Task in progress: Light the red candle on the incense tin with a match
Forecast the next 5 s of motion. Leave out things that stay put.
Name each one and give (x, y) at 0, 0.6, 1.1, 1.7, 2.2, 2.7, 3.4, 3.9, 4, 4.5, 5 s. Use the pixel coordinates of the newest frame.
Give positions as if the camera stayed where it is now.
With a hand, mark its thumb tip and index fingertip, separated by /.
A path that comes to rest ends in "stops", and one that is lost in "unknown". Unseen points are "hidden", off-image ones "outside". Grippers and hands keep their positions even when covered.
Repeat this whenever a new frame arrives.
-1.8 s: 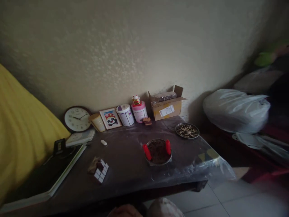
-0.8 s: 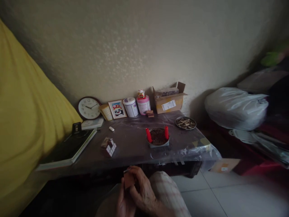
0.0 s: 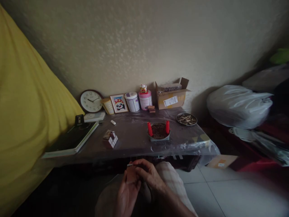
small brown matchbox: (131, 174) (139, 179) (138, 181) (138, 182) (137, 184) (138, 188) (138, 189) (136, 181) (135, 181) stops
wooden matchstick: hidden hidden hidden hidden hidden hidden hidden (144, 164) (143, 165) (141, 168) (137, 171)
left hand: (128, 174)/(130, 167) (136, 176)/(140, 172) (136, 177)/(140, 172) (135, 176)/(140, 173) (135, 178)/(139, 176) (137, 179)/(140, 180) (136, 180)/(140, 173) (132, 175)/(138, 166) (132, 173)/(137, 166) (132, 171)/(135, 164) (132, 171)/(134, 169)
right hand: (136, 169)/(134, 165) (140, 166)/(143, 168) (139, 168)/(142, 170) (141, 171)/(140, 172) (143, 175)/(138, 175) (143, 179)/(141, 181) (147, 179)/(143, 179) (144, 166)/(145, 166) (144, 166)/(145, 167) (141, 168)/(142, 169) (139, 172)/(139, 173)

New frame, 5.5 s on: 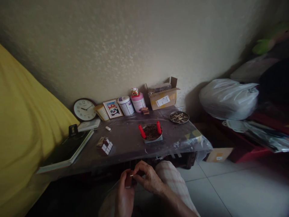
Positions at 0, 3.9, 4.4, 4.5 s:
small brown matchbox: (129, 180) (131, 176) stops
wooden matchstick: (132, 175) (136, 173) stops
right hand: (135, 176)/(133, 177) (140, 173)/(136, 170) (141, 172)/(138, 172) (141, 171)/(139, 170)

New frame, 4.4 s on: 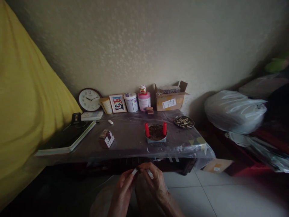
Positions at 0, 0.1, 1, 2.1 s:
small brown matchbox: (135, 172) (135, 172) (138, 164) (118, 180)
wooden matchstick: (139, 171) (139, 170) (153, 151) (161, 137)
right hand: (143, 170)/(140, 170) (144, 169)/(142, 169) (156, 153)/(153, 153) (165, 139)/(165, 140)

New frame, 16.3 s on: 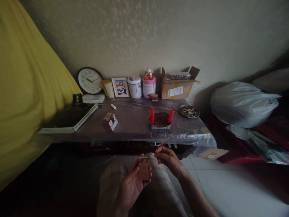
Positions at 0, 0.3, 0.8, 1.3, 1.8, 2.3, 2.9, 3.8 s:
small brown matchbox: (144, 169) (144, 168) (146, 167) (143, 163) (143, 164) (145, 162) (145, 163) (145, 150)
wooden matchstick: (155, 156) (156, 153) (156, 155) (148, 171) (147, 169) (151, 165) (151, 161) (153, 145)
left hand: (139, 167)/(141, 155) (139, 167)/(143, 155) (141, 165)/(144, 156) (139, 161)/(141, 154) (140, 161)/(143, 157) (143, 164)/(140, 155) (143, 163)/(144, 159) (140, 150)/(142, 145)
right hand: (156, 154)/(157, 154) (158, 153)/(158, 151) (158, 156)/(157, 156) (149, 173)/(150, 172) (148, 171)/(148, 170) (151, 166)/(152, 166) (155, 163)/(150, 163) (156, 146)/(153, 147)

